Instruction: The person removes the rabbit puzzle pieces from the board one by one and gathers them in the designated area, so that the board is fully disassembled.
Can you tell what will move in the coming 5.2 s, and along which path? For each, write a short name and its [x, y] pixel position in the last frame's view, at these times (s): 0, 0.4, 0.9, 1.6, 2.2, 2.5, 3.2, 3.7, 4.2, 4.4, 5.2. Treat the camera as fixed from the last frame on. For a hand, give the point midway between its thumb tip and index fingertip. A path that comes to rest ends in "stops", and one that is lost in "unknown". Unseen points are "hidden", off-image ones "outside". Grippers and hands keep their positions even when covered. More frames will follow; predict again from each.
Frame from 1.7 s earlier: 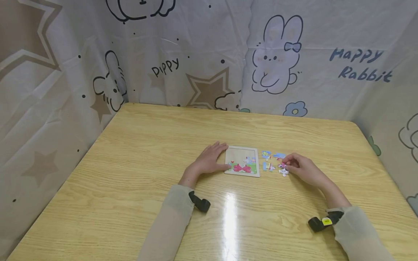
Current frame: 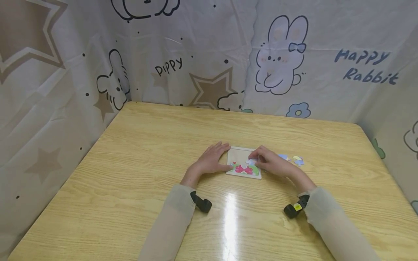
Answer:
pale blue puzzle piece: [252, 162] [252, 161] [253, 161] [254, 161] [257, 161] [261, 161] [277, 165] [288, 168] [298, 170] [300, 171] [301, 172]
right hand: [250, 159] [251, 159] [252, 158] [254, 158] [257, 157] [261, 157] [275, 160] [286, 163] [296, 166] [298, 166] [299, 167]

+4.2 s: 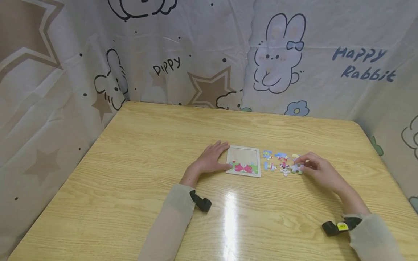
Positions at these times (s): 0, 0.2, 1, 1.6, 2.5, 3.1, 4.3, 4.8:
right hand: [295, 164] [297, 165] [298, 165] [297, 166] [285, 162] [258, 160] [234, 163] [233, 161]

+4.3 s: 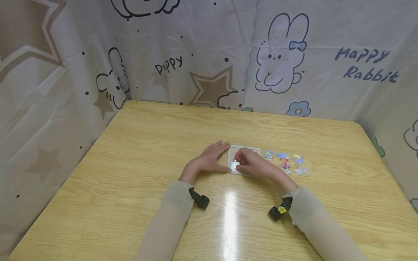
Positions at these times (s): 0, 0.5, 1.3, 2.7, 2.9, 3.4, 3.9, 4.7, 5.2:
green and pink corner puzzle piece: [234, 166] [233, 165] [244, 167] [268, 176] [271, 177] [272, 179] stops
right hand: [235, 163] [234, 161] [245, 161] [269, 170] [271, 171] [271, 173] [270, 174] [251, 165] [243, 165]

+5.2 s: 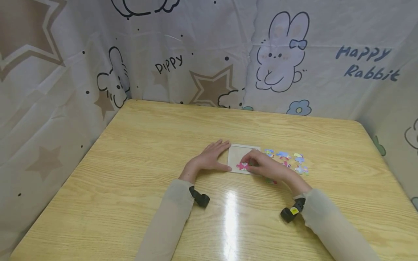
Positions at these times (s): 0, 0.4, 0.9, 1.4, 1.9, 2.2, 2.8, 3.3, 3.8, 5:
red-pink edge puzzle piece: [243, 167] [244, 167] [244, 166] [246, 166] [257, 169] [265, 170] [278, 174] [287, 178] [288, 179] [286, 181]
right hand: [243, 164] [244, 164] [243, 163] [246, 163] [257, 166] [264, 167] [277, 171] [286, 175] [286, 177] [273, 171]

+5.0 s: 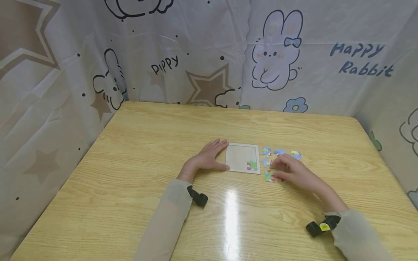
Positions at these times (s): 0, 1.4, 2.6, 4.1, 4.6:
green and pink corner puzzle piece: [252, 166] [251, 165] [271, 169] [304, 178] [304, 179]
right hand: [270, 169] [252, 162] [272, 165] [303, 172] [303, 172]

